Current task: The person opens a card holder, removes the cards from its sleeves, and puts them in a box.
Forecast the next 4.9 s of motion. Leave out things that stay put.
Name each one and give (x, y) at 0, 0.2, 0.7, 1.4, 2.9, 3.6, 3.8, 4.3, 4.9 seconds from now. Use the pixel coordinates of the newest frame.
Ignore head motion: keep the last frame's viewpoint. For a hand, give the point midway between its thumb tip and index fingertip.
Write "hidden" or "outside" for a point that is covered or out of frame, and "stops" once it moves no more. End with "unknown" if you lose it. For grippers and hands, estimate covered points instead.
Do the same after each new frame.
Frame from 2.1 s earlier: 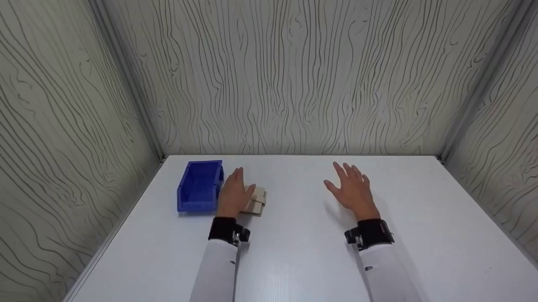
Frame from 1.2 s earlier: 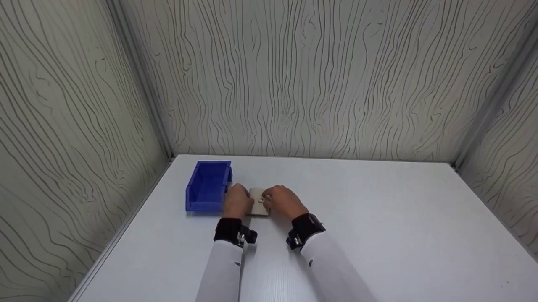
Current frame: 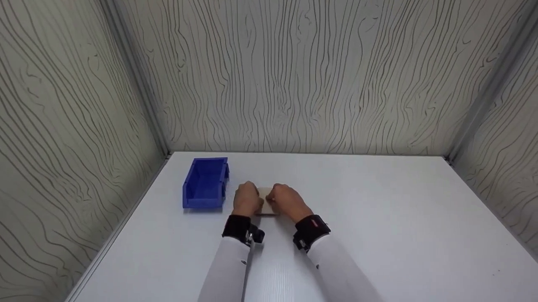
beige card holder: (266, 201) (281, 206) (303, 218) (308, 223) stops
left hand: (265, 207) (280, 211) (301, 221) (306, 231) stops
right hand: (276, 207) (291, 212) (315, 224) (319, 227) (320, 229) (322, 231) (329, 231) (341, 231) (335, 232)

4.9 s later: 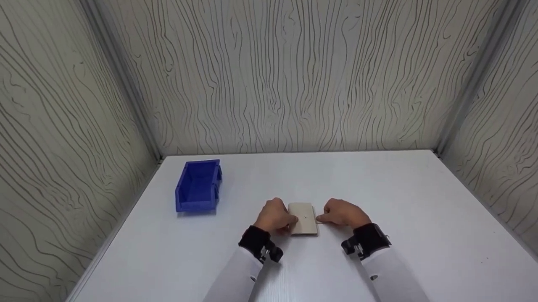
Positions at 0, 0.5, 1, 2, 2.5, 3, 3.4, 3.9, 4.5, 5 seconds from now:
beige card holder: (303, 219) (304, 219) (306, 217) (300, 220) (288, 220) stops
left hand: (299, 228) (299, 220) (311, 221) (303, 222) (274, 226) (283, 224) (288, 225) (289, 226) (288, 225) (293, 221)
right hand: (329, 228) (329, 227) (329, 228) (328, 227) (329, 225) (328, 225) (329, 227) (322, 220) (309, 228) (307, 227)

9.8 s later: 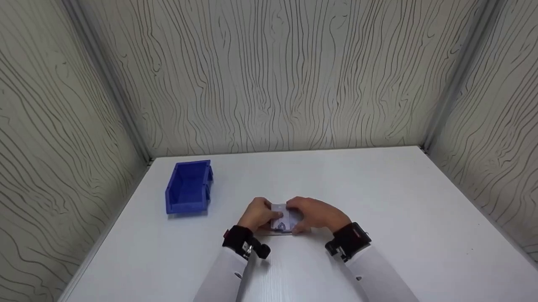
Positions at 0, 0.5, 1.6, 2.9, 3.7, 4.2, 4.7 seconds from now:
pale blue ID card: (281, 218) (281, 217) (206, 180) hidden hidden (193, 195) (193, 195)
left hand: (284, 220) (284, 221) (210, 187) (197, 195) (200, 196) (199, 188) (200, 179)

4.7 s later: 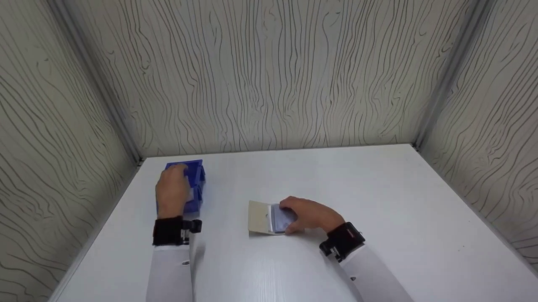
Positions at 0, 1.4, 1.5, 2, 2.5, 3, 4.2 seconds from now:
left hand: (192, 180) (266, 234) (267, 235) (267, 233) (255, 223) (252, 225) (278, 221)
right hand: (290, 226) (291, 226) (290, 226) (293, 211) (280, 223) (278, 232) (294, 227)

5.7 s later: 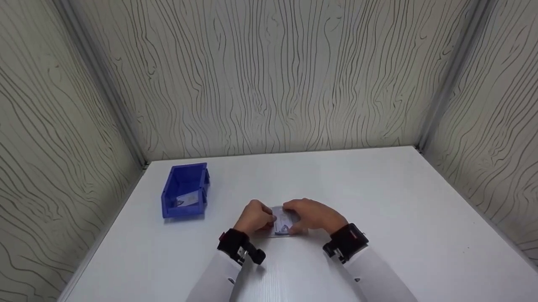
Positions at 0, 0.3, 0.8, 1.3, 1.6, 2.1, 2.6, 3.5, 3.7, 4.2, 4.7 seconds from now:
pale blue ID card: (282, 221) (282, 220) (281, 220) (281, 221) (281, 220) (281, 220) (278, 220) (256, 212) (228, 188) (186, 171) (196, 178)
left hand: (281, 224) (281, 224) (280, 224) (281, 224) (280, 224) (280, 224) (279, 222) (261, 212) (236, 192) (190, 174) (198, 184)

